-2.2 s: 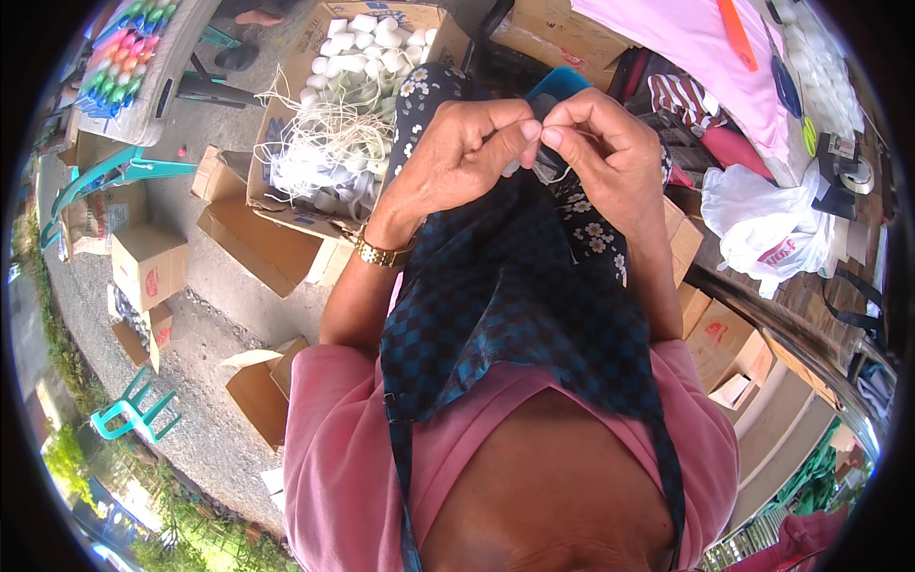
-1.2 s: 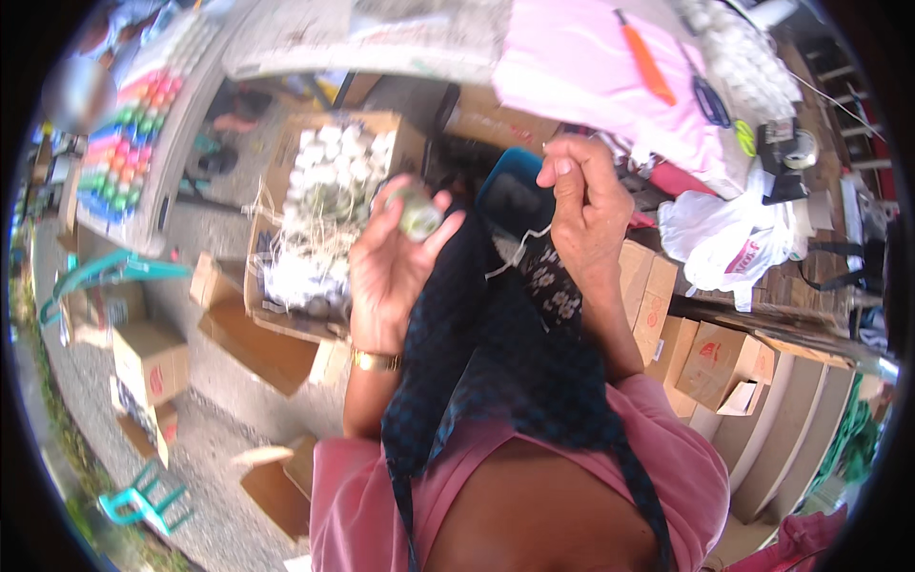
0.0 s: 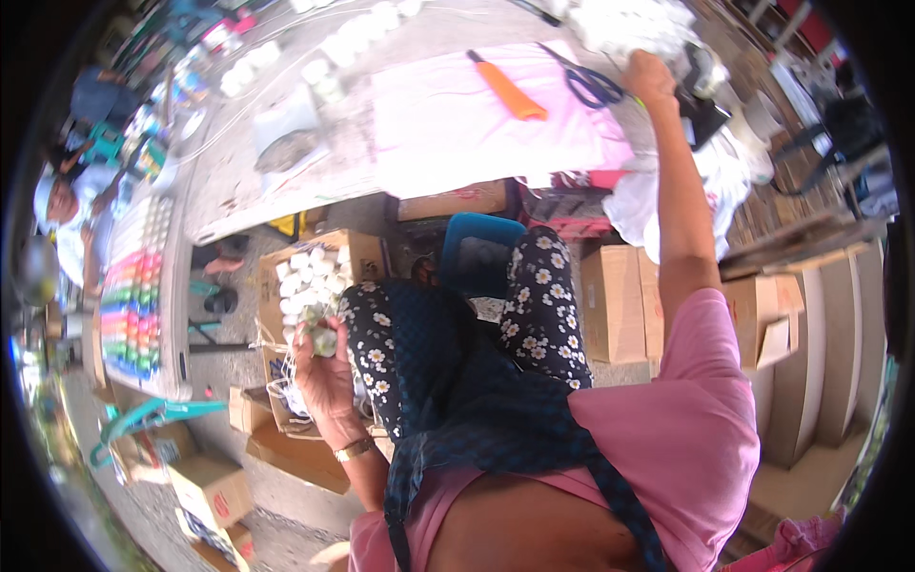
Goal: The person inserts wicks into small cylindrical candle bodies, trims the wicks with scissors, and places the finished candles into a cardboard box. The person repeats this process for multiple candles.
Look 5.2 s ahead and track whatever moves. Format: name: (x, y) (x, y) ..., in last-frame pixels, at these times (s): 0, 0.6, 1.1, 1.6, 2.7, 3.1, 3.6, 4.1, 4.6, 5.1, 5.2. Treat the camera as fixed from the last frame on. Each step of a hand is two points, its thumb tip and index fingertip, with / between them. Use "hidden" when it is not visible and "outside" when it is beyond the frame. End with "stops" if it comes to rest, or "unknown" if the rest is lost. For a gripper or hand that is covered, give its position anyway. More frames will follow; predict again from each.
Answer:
small pale green candle: (320, 339) (331, 337) (346, 324) (346, 326) (369, 327) (364, 316) (310, 311) (298, 316) (305, 316) (303, 334) (285, 343)
thin metal rod: hidden hidden hidden hidden (654, 117) (641, 107) (616, 322) (362, 342) (355, 350) (330, 349) (327, 355)
left hand: (306, 336)/(309, 321) (317, 338)/(315, 322) (331, 318)/(332, 303) (334, 319)/(333, 306) (355, 319)/(353, 302) (357, 311)/(349, 290) (280, 311)/(295, 293) (269, 319)/(285, 303) (280, 316)/(290, 302) (282, 327)/(279, 315) (266, 333)/(272, 320)
right hand: (635, 65)/(636, 62) (636, 70)/(644, 68) (611, 104)/(613, 103) (635, 74)/(642, 73) (664, 151)/(667, 151) (667, 142)/(667, 146) (655, 262)/(658, 226) (482, 342)/(432, 336) (476, 346)/(424, 342) (409, 373)/(371, 350) (408, 376)/(369, 353)

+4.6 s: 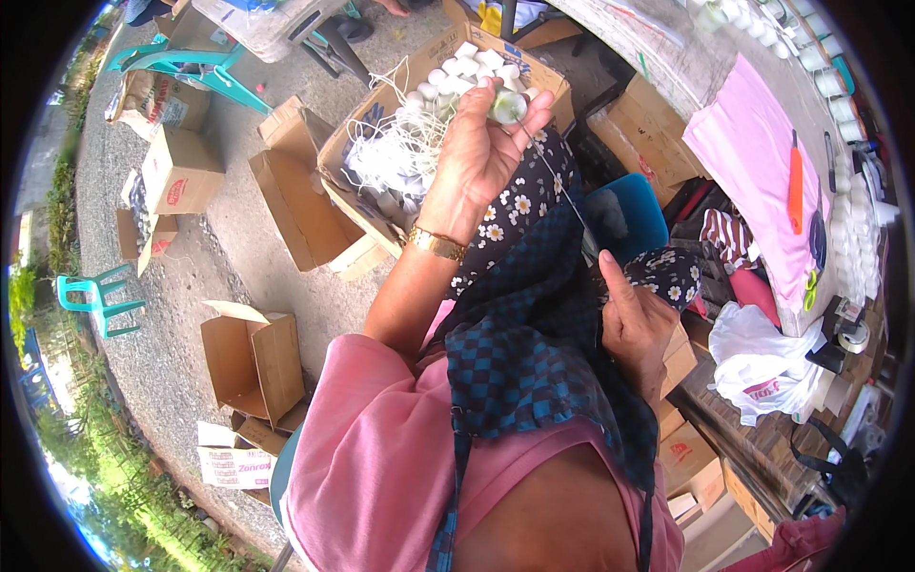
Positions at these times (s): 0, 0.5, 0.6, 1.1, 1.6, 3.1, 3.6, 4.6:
small pale green candle: (506, 106) (469, 115) (439, 104) (488, 121) (448, 98) (597, 158) (605, 166) (601, 173)
white string wick: hidden hidden hidden hidden hidden (594, 261) (595, 266) (633, 265)
thin metal rod: (563, 193) (509, 161) (496, 160) (518, 164) (776, 110) (775, 131) stops
left hand: (484, 79)/(504, 80) (465, 88)/(461, 77) (434, 78)/(449, 74) (445, 87)/(477, 93) (467, 103)/(447, 63) (572, 156)/(607, 110) (586, 155)/(611, 116) (577, 187)/(623, 131)
right hand: (619, 294)/(609, 253) (546, 253)/(547, 202) (539, 254)/(538, 201) (542, 230)/(536, 192) (787, 136)/(791, 132) (619, 175)/(630, 165) (625, 181)/(637, 177) (649, 196)/(654, 186)

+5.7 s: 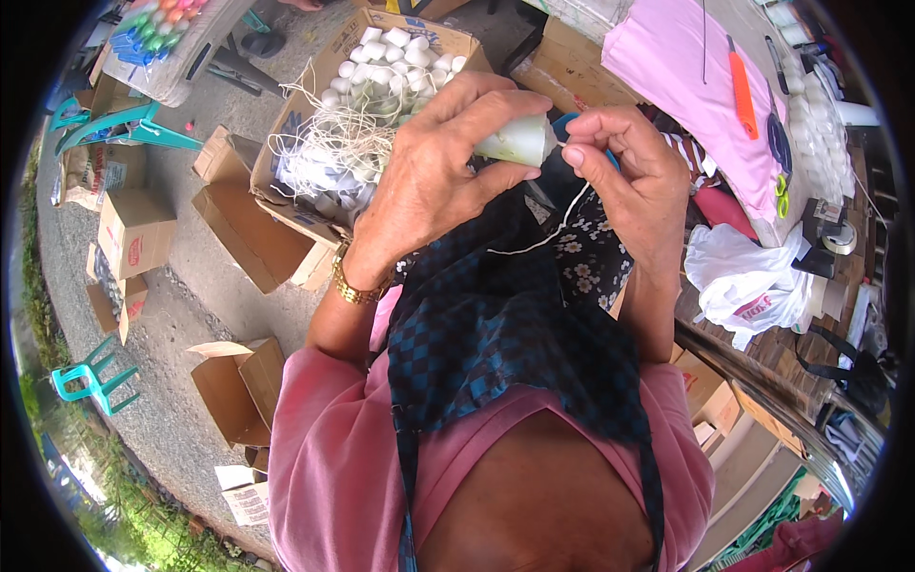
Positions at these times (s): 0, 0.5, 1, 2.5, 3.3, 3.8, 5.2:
small pale green candle: (515, 139) (526, 142) (524, 133) (514, 175) (501, 167) (494, 162) (488, 186)
white string wick: (563, 222) (569, 155) (558, 188) (513, 224) (543, 150) (542, 153) (547, 187)
left hand: (529, 176)/(544, 107) (538, 176)/(541, 108) (545, 175)/(538, 71) (533, 132)/(558, 128) (533, 160)/(541, 143) (532, 160)/(527, 153) (521, 191)/(531, 190)
right hand: (568, 145)/(572, 129) (575, 150)/(581, 136) (563, 153)/(570, 127) (562, 143)/(575, 141) (547, 165)/(557, 166) (554, 159)/(557, 148) (563, 178)/(578, 183)

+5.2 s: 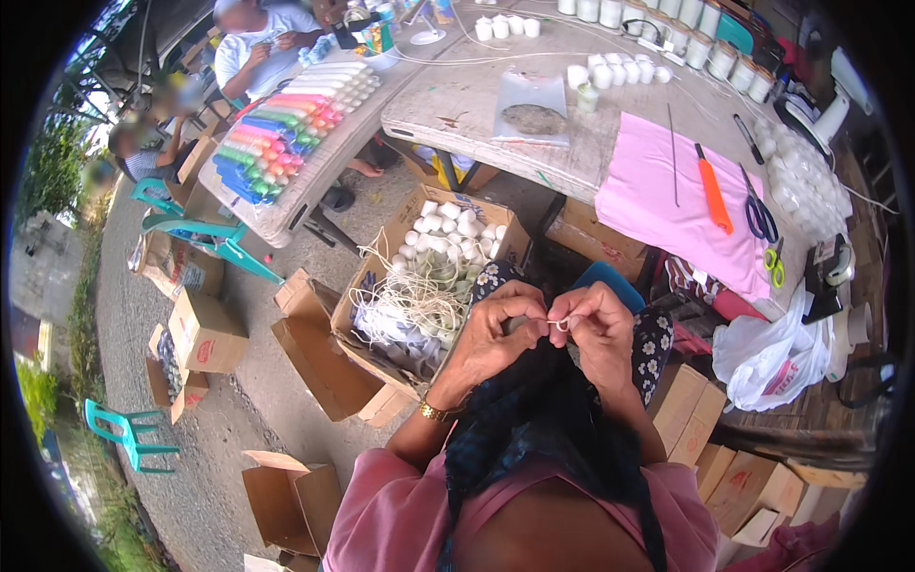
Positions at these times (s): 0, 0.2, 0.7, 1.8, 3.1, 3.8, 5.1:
small pale green candle: (518, 329) (507, 319) (473, 297) hidden (387, 162) (341, 429) (421, 375)
white string wick: (558, 325) (555, 320) (528, 290) (523, 132) hidden (449, 445) (463, 442)
flat gray stone: (533, 119) (533, 119) (533, 119) (572, 99) (550, 117) stops
clear flat plastic packet: (532, 107) (532, 107) (532, 107) (536, 102) (317, 75) stops
left hand: (540, 330)/(547, 329) (534, 320)/(539, 321) (503, 289)/(501, 293) (522, 104)/(511, 107) (405, 116)/(413, 106) (494, 506)/(559, 389) (404, 289)/(465, 181)
right hand: (569, 316)/(578, 318) (564, 317)/(577, 316) (573, 308)/(580, 312) (564, 103)/(579, 91) (555, 134)/(562, 107) unknown

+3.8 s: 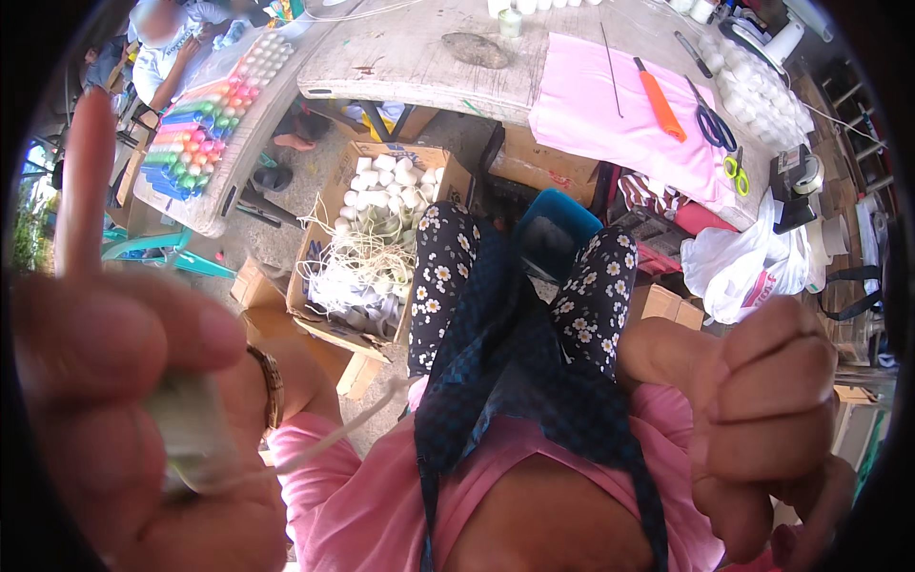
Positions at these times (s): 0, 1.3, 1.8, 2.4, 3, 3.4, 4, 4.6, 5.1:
small pale green candle: (193, 429) (318, 342) (470, 190) (496, 193) (506, 247) (483, 325) (503, 334) (516, 348) (506, 365)
white string wick: (336, 433) (389, 417) (497, 303) (525, 264) (574, 215) (552, 285) (593, 262) (562, 304) (547, 322)
left hand: (441, 494)/(447, 333) (276, 240)/(337, 102) (474, 193)/(480, 128) (525, 225)/(506, 163) (485, 249)/(532, 212) (435, 358)/(537, 297) (466, 327)/(555, 325) (500, 319)/(546, 356) (492, 340)/(530, 377)

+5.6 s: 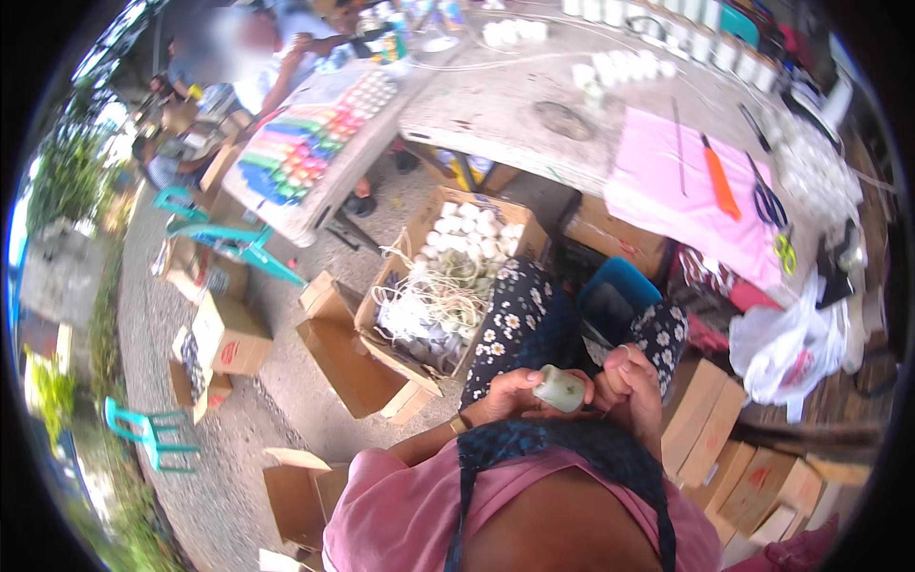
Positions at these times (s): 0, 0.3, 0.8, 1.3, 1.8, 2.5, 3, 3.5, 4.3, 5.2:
small pale green candle: (560, 389) (543, 394) (551, 405) (549, 407) (544, 405) (540, 386) (514, 324) (482, 307) (559, 305) (521, 242)
white string wick: (625, 353) (605, 364) (597, 386) (597, 387) (603, 387) (612, 352) (552, 296) (482, 311) (567, 306) (526, 243)
large dark blue scissors: (766, 200) (766, 200) (766, 200) (766, 200) (766, 200) (766, 200) (766, 200) (766, 200) (759, 189) (695, 224)
left hand: (540, 373)/(586, 399) (519, 378)/(566, 404) (533, 389)/(575, 406) (530, 389)/(573, 406) (522, 393)/(573, 412) (520, 393)/(561, 385) (536, 349)/(520, 311) (507, 309)/(495, 282) (570, 318)/(561, 283) (555, 247)/(524, 227)
right hand: (627, 362)/(609, 360) (609, 371)/(592, 369) (599, 390)/(580, 403) (599, 391)/(580, 405) (605, 390)/(585, 404) (609, 360)/(595, 371) (639, 181)/(627, 169) (709, 161)/(704, 155) (760, 167)/(764, 155) (696, 253)/(697, 242)

